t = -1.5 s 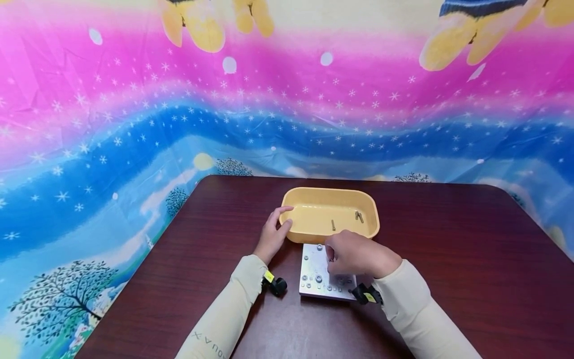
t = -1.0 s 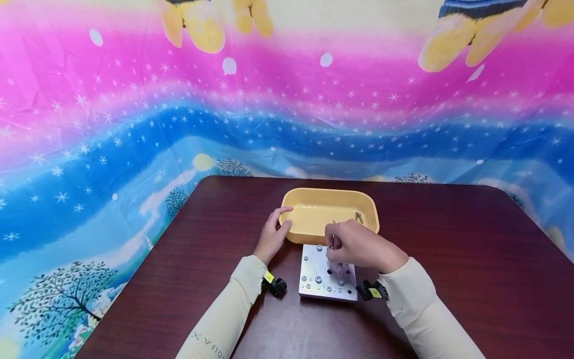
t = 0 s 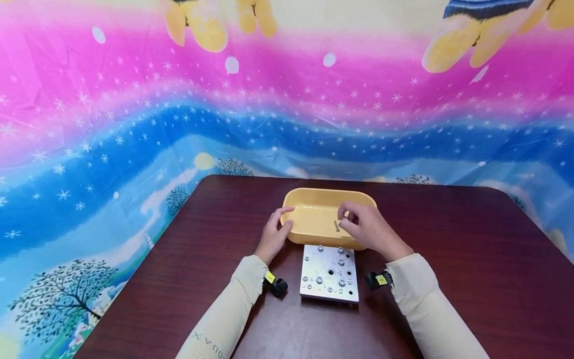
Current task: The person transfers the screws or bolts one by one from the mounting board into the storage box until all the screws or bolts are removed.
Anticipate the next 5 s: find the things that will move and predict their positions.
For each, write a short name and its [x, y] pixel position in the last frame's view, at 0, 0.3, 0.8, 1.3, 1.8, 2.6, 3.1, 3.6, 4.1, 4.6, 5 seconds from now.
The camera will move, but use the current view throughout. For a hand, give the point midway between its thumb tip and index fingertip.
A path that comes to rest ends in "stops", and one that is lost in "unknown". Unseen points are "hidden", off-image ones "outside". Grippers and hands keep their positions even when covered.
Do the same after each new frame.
thick silver bolt: [342, 220] [343, 219] [343, 220] [363, 236] stops
right hand: [344, 222] [346, 220] [343, 224] [343, 220] [345, 218] [339, 230] [334, 269] [338, 290] stops

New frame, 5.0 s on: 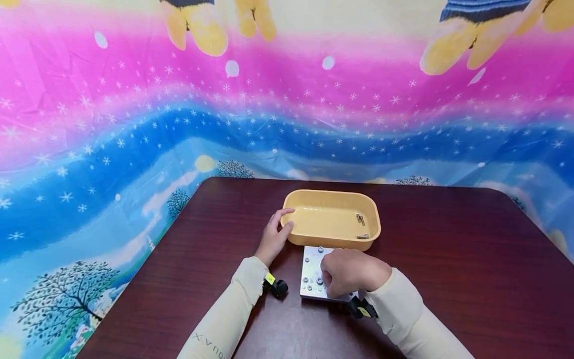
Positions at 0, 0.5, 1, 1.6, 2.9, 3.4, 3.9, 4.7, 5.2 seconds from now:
silver screw: hidden hidden hidden hidden [341, 223] [338, 226] [339, 227] [329, 213] [329, 213]
right hand: [338, 292] [338, 289] [338, 282] [333, 258] [343, 223] [340, 228] [340, 228] [342, 221] [332, 227]

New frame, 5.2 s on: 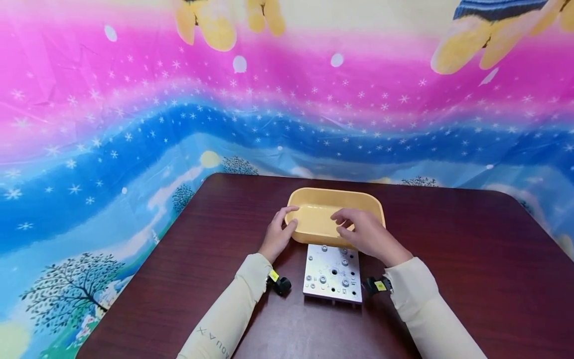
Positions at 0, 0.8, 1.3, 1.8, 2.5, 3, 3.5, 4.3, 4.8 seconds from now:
silver screw: [313, 285] [313, 285] hidden hidden hidden hidden hidden hidden [329, 241]
right hand: [337, 226] [319, 282] [317, 288] [319, 289] [317, 288] [318, 287] [319, 282] [326, 264] [330, 243]

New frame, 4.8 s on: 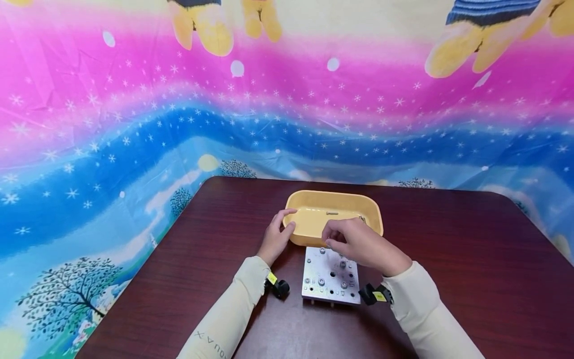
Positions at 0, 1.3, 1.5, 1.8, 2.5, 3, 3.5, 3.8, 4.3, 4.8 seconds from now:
silver screw: [326, 242] [346, 230] [348, 229] [348, 229] [358, 226] stops
right hand: [328, 244] [352, 231] [351, 232] [351, 232] [350, 227] [350, 227] [345, 221] [338, 230] [323, 262] [313, 280]

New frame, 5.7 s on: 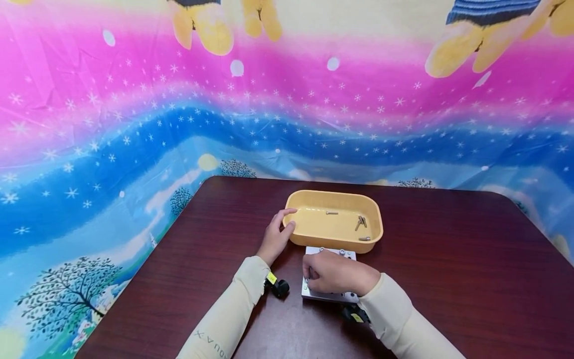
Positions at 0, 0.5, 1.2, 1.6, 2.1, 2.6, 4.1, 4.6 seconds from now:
silver screw: [307, 279] hidden hidden hidden hidden hidden [342, 228] [346, 225]
right hand: [312, 282] [311, 281] [312, 278] [312, 274] [320, 266] [324, 258] [347, 229] [351, 228]

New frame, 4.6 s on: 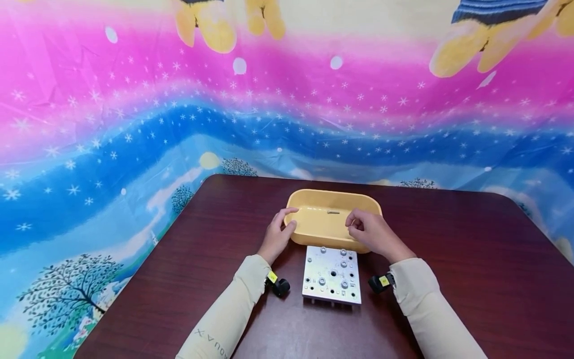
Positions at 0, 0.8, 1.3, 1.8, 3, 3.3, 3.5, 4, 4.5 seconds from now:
right hand: [352, 228] [351, 230] [348, 228] [349, 226] [319, 245] [315, 257] stops

